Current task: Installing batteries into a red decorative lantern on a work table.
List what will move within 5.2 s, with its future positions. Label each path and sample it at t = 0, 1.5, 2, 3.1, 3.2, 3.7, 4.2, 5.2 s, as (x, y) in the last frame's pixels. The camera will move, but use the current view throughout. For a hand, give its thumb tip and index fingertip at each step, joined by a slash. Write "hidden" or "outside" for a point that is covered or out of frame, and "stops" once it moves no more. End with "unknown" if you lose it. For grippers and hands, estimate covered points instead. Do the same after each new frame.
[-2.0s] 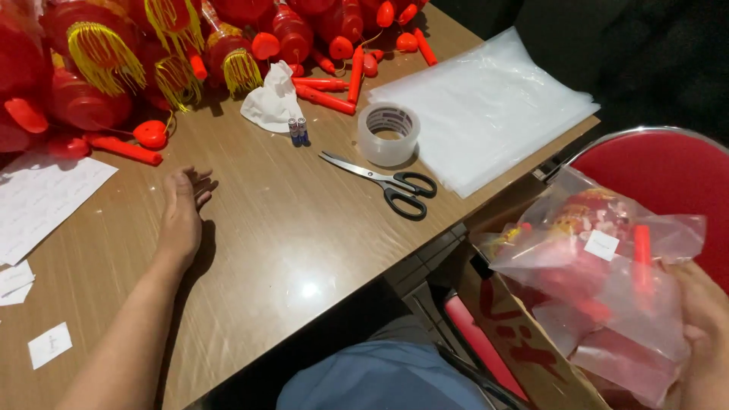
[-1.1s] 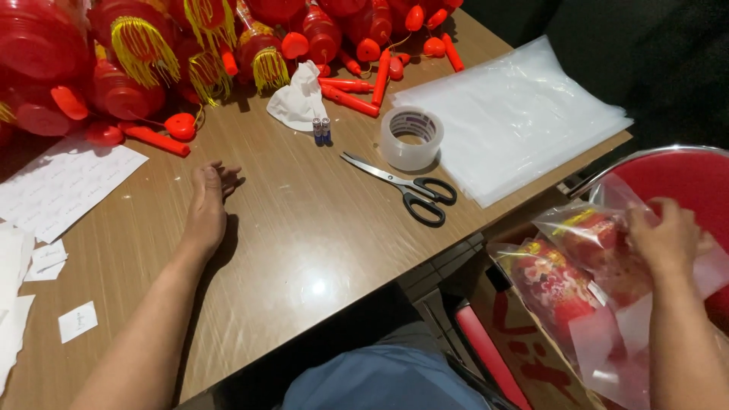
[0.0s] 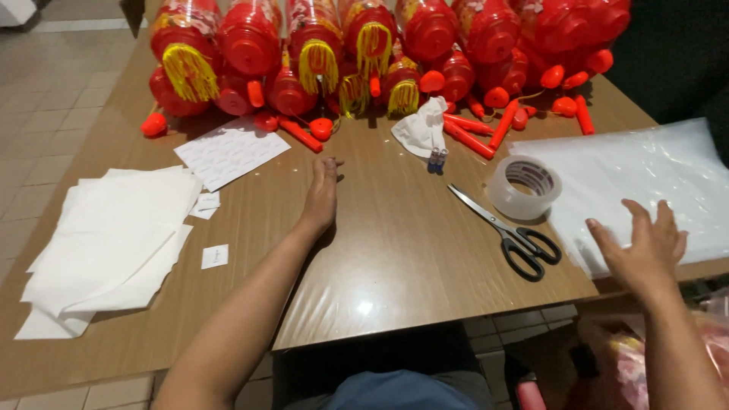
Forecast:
empty clear plastic bag: (621, 194) (398, 176) (325, 247) (337, 243) (335, 248) (339, 247) (338, 214) (346, 242)
left hand: (327, 162)/(338, 163) (336, 146)/(359, 153) (275, 158)/(287, 162) (290, 165)/(291, 166) (301, 172)/(302, 173) (307, 183)/(308, 179) (236, 202)/(232, 209) (278, 176)/(267, 151)
right hand: (596, 223)/(628, 206) (408, 288)/(393, 277) (386, 336)/(370, 322) (409, 137)/(425, 123) (388, 144)/(406, 116) (374, 142)/(376, 144) (433, 116)/(444, 124) (420, 205)/(424, 208)

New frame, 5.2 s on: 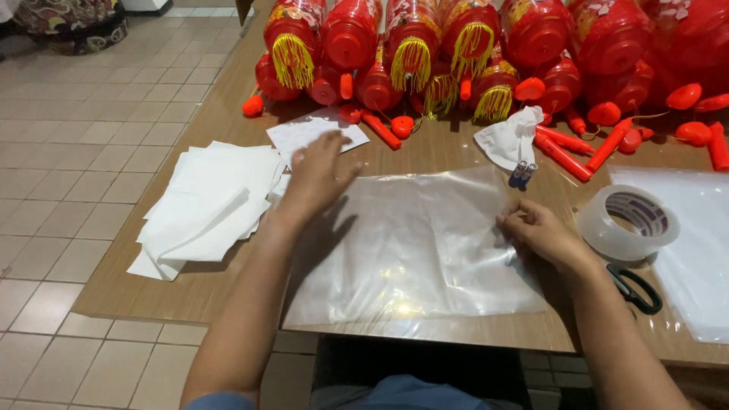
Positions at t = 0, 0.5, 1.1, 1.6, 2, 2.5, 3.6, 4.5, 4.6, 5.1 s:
red lantern with yellow tassel: (472, 27) (472, 27) (472, 27) (467, 9) (473, 5) outside (459, 153) (441, 162) stops
red tube handle: hidden hidden (464, 85) (464, 85) (455, 85) (441, 73) (316, 154) (388, 179) (391, 185) (397, 200)
small red handle cap: hidden hidden hidden hidden hidden hidden (311, 117) (407, 161) (412, 167) (422, 180)
empty clear plastic bag: (412, 245) (415, 259) stops
red heart-shaped pendant: hidden hidden hidden hidden hidden outside (352, 108) (397, 152) stops
left hand: (359, 170)/(353, 145) (418, 276)/(418, 223) (411, 218)/(411, 206) (413, 224)/(415, 215) (410, 227)/(413, 217) (403, 205)/(403, 198) (326, 146)/(319, 147) (393, 193)/(386, 178) (395, 202)/(388, 183) (408, 212)/(401, 209)
right hand: (497, 221)/(500, 224) (497, 247)/(510, 248) (470, 56)/(496, 36) (446, 9)/outside outside outside (484, 179)/(504, 119) (405, 173)/(414, 184) (400, 165)/(411, 193) (395, 173)/(407, 209)

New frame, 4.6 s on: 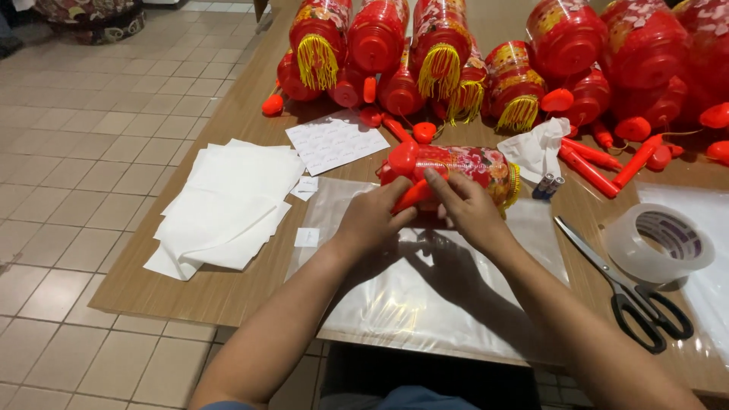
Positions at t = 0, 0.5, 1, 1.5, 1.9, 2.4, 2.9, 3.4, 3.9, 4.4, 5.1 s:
red tube handle: (413, 195) (419, 210) (424, 212) (433, 209) (412, 231) (426, 214) (421, 228) (422, 226) (426, 217) (416, 225) (377, 188)
small red handle cap: (439, 179) (448, 192) (460, 194) (466, 193) (457, 200) (455, 200) (465, 189) (473, 169) (467, 190) (459, 202) (460, 232)
left hand: (417, 212)/(411, 192) (433, 225)/(424, 221) (436, 219)/(431, 215) (440, 227)/(437, 199) (428, 209)/(444, 217) (438, 219)/(440, 214) (436, 214)/(446, 211) (439, 211)/(445, 204) (442, 226)/(439, 210) (431, 211)/(438, 226) (389, 178)/(395, 170)
right hand: (427, 176)/(436, 204) (422, 184)/(432, 221) (443, 181)/(448, 218) (438, 180)/(454, 218) (427, 180)/(451, 223) (437, 183)/(462, 220) (432, 183)/(458, 217) (428, 178)/(449, 210) (437, 184)/(452, 211) (444, 207)/(446, 204) (515, 180)/(513, 173)

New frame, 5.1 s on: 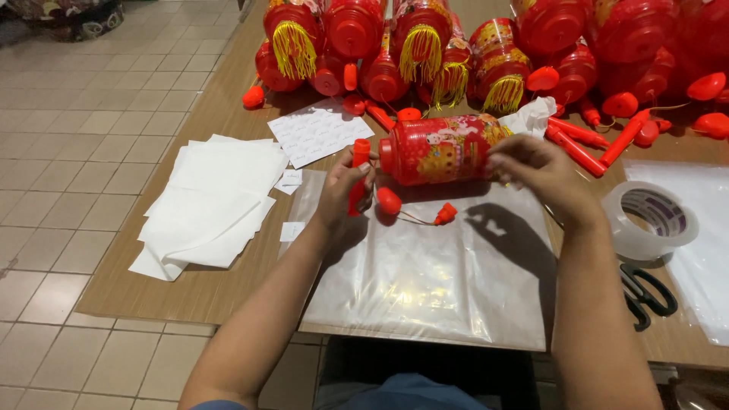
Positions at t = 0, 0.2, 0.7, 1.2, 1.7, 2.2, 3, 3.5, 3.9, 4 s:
red tube handle: (359, 177) (376, 182) (400, 195) (415, 212) (418, 221) (423, 224) (407, 201) (398, 195) (406, 192) (409, 192)
small red handle cap: (445, 213) (445, 213) (445, 213) (445, 213) (445, 213) (445, 213) (434, 223) (459, 172) (447, 180) (445, 181)
pair of blue batteries: (532, 168) (532, 168) (532, 165) (526, 142) (449, 190) (454, 182) (410, 170) (400, 159) (419, 174) (426, 181)
red heart-shaped pendant: (388, 200) (388, 200) (388, 200) (388, 200) (388, 200) (388, 200) hidden hidden (444, 219) (446, 217)
left hand: (369, 167)/(374, 158) (387, 184)/(387, 162) (409, 195)/(412, 176) (425, 214)/(431, 193) (432, 227)/(441, 199) (433, 231)/(442, 204) (419, 208)/(422, 179) (405, 194)/(406, 173) (413, 204)/(410, 179) (415, 209)/(417, 181)
right hand: (495, 162)/(494, 155) (543, 143)/(561, 133) (520, 165)/(524, 161) (523, 135)/(522, 128) (431, 193)/(428, 178) (437, 169)/(450, 166) (434, 235)/(430, 211) (451, 185)/(447, 164) (440, 191)/(441, 163) (437, 196)/(438, 168)

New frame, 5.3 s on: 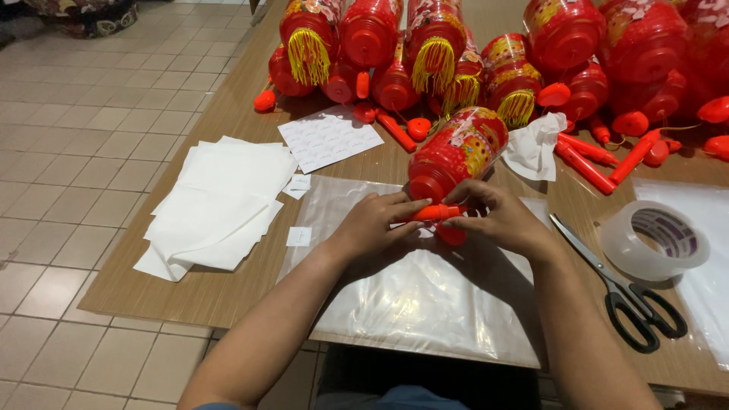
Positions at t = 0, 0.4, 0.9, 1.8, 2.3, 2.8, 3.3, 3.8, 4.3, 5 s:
left hand: (423, 225)/(432, 200) (421, 226)/(428, 204) (425, 228)/(428, 215) (425, 227)/(428, 208) (428, 229)/(436, 227) (428, 228)/(429, 208) (426, 222)/(423, 214) (423, 235)/(426, 207) (422, 218)/(427, 212) (426, 230)/(432, 230)

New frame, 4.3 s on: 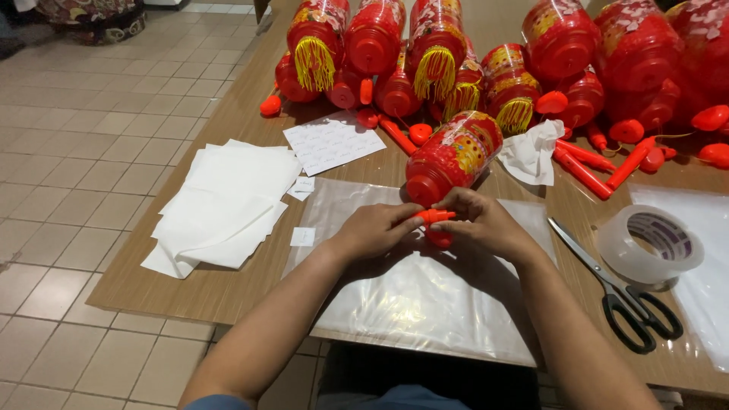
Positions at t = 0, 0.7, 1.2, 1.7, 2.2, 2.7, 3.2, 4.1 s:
small red handle cap: (442, 215) (441, 219) (443, 218) (439, 215) (438, 215) (445, 217) (450, 203) (426, 169)
left hand: (422, 218)/(427, 213) (426, 229)/(431, 230) (425, 234)/(424, 224) (424, 229)/(421, 215) (425, 225)/(426, 212) (423, 226)/(425, 213) (427, 218)/(435, 201) (427, 195)/(431, 180)
right hand: (434, 230)/(434, 212) (435, 234)/(432, 213) (431, 231)/(430, 217) (432, 214)/(431, 219) (433, 215)/(433, 223) (433, 223)/(435, 219) (433, 216)/(437, 204) (417, 217)/(419, 205)

